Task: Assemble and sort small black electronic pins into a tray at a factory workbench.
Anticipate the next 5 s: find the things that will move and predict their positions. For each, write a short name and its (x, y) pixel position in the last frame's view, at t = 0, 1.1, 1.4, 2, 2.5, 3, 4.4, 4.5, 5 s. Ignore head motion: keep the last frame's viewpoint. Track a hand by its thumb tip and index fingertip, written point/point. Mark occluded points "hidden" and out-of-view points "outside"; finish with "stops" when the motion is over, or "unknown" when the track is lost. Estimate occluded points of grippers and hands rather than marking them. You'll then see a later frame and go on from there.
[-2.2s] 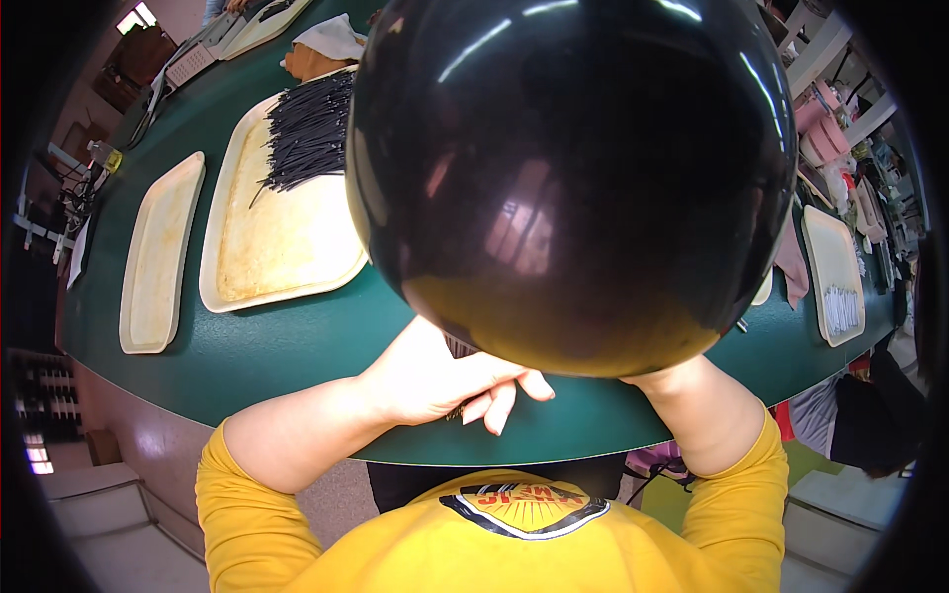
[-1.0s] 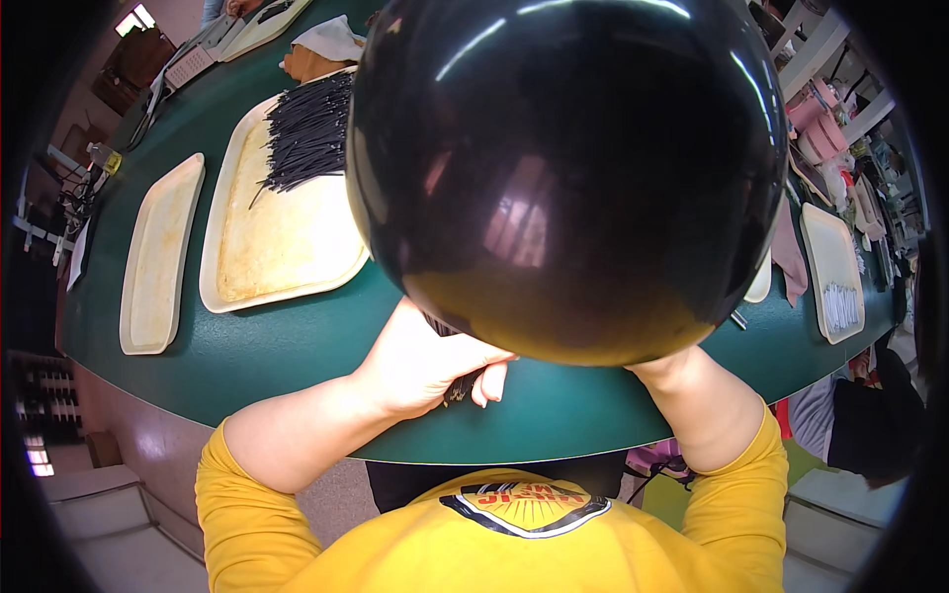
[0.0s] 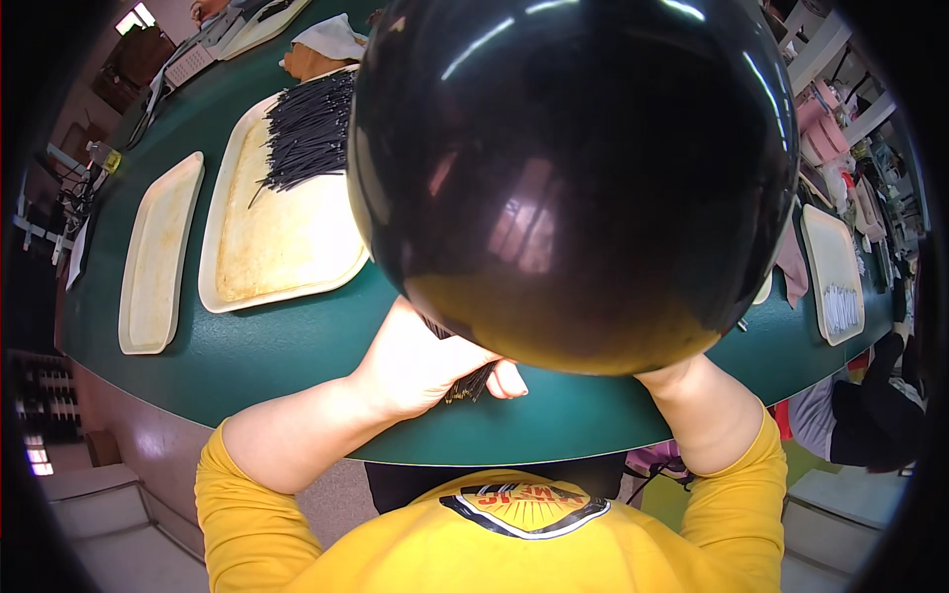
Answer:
bundle of thin black pins: (466, 377) (461, 392) (466, 394) (464, 370) (472, 399) (480, 397) (475, 396) (469, 391) (452, 379)
left hand: (504, 340)/(515, 342) (503, 354)/(512, 352) (509, 354)/(518, 349) (522, 348)/(533, 360) (523, 353)/(532, 346) (513, 363)/(535, 344) (516, 358)/(526, 357) (512, 359)/(519, 359) (491, 346)/(498, 346)
right hand: (583, 297)/(577, 296) (577, 313)/(568, 301) (583, 299)/(577, 283) (576, 286)/(552, 269) (583, 300)/(578, 305) (601, 291)/(590, 315) (580, 305)/(572, 286) (583, 323)/(574, 313) (574, 297)/(571, 287)

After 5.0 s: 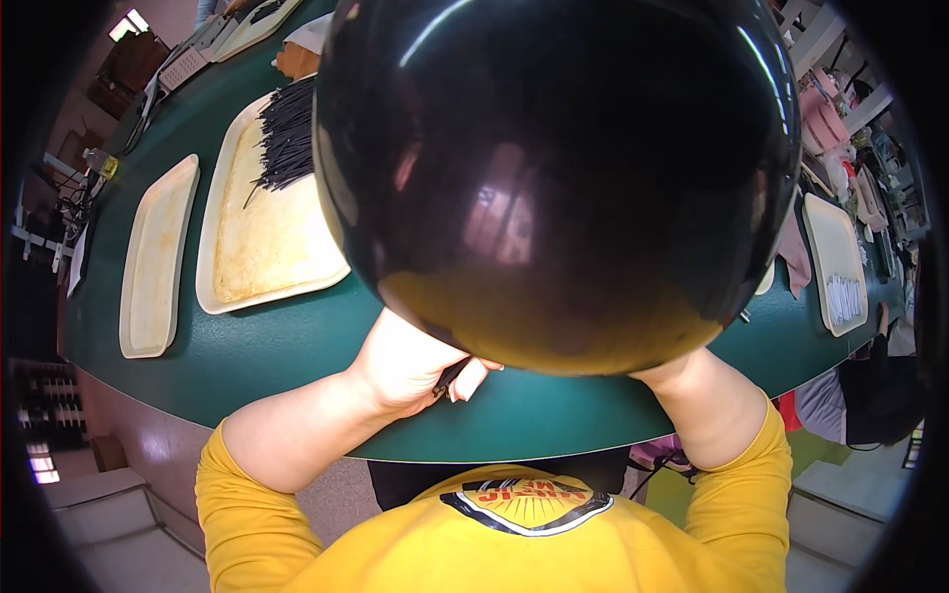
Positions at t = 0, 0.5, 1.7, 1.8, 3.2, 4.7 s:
bundle of thin black pins: (448, 377) (455, 386) (560, 386) (544, 377) (472, 363) hidden
left hand: (491, 339)/(499, 339) (503, 345)/(509, 350) (591, 356)/(586, 363) (583, 350)/(578, 358) (511, 342)/(510, 343) (494, 318)/(505, 326)
right hand: (582, 282)/(578, 271) (532, 296)/(515, 279) (698, 229)/(722, 203) (685, 235)/(712, 197) (578, 285)/(567, 264) (584, 287)/(580, 279)

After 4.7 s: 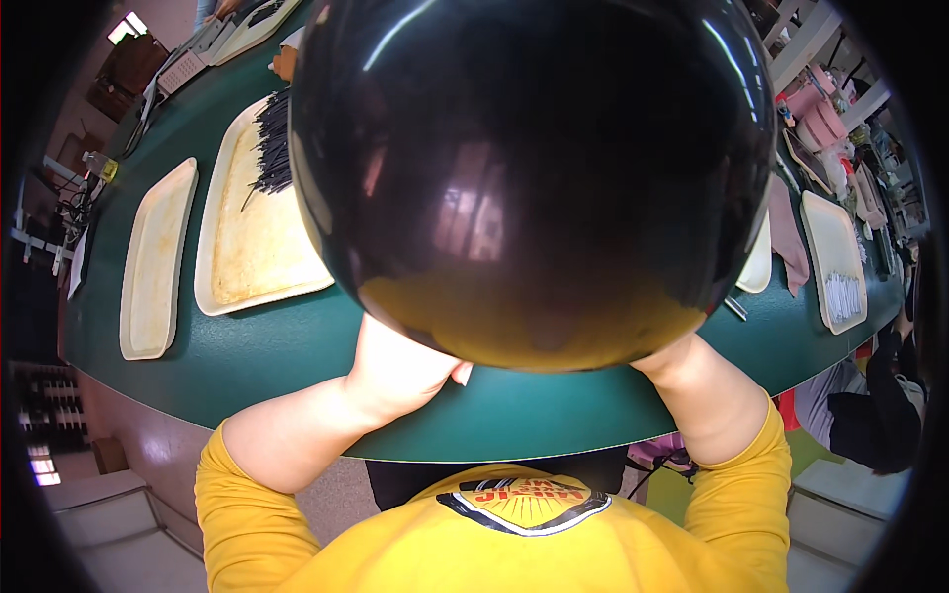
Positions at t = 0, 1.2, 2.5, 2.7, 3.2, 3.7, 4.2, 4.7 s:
left hand: (483, 308)/(494, 316) (523, 341)/(536, 352) (511, 334)/(516, 344) (514, 337)/(518, 349) (517, 342)/(524, 352) (528, 318)/(537, 369) (520, 367)/(523, 365) (505, 370)/(505, 378)
right hand: (572, 276)/(569, 268) (543, 287)/(528, 285) (621, 280)/(600, 246) (601, 284)/(582, 244) (594, 293)/(577, 264) (615, 274)/(597, 269) (568, 286)/(546, 272) (582, 270)/(559, 258)

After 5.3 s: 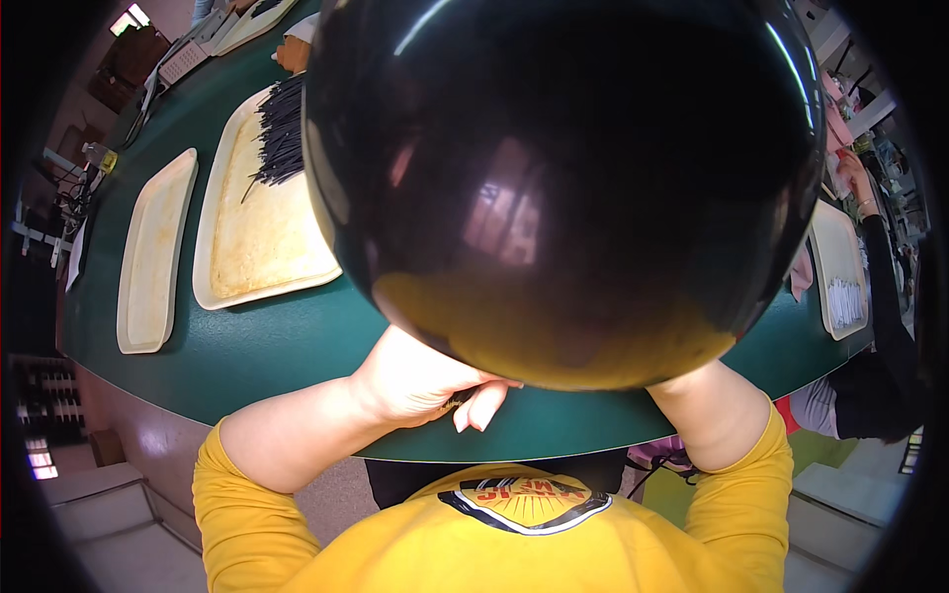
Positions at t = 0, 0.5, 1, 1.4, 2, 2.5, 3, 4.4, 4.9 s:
bundle of thin black pins: (460, 397) (466, 390) (468, 397) (472, 375) (471, 377) (450, 372) (470, 398) (476, 382) (465, 386)
left hand: (502, 357)/(518, 364) (504, 352)/(519, 360) (511, 335)/(531, 375) (515, 334)/(518, 347) (505, 337)/(521, 345) (486, 321)/(505, 321) (502, 331)/(538, 346) (516, 349)/(530, 349) (509, 346)/(519, 357)
right hand: (541, 318)/(528, 314) (595, 262)/(584, 268) (594, 264)/(583, 272) (566, 275)/(550, 269) (559, 309)/(539, 288) (546, 293)/(538, 323) (553, 310)/(537, 326) (588, 279)/(568, 281) (606, 265)/(582, 264)

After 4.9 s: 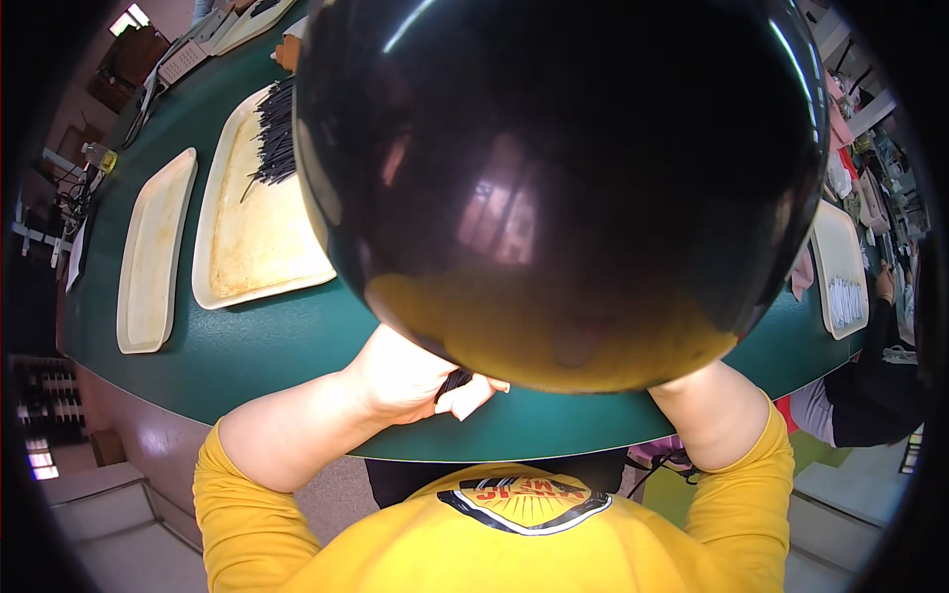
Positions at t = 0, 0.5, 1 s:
bundle of thin black pins: (455, 382) (469, 399) (460, 378)
left hand: (498, 344)/(507, 355) (518, 346)/(523, 391) (501, 341)/(511, 352)
right hand: (593, 265)/(570, 264) (595, 258)/(582, 271) (570, 267)/(553, 267)

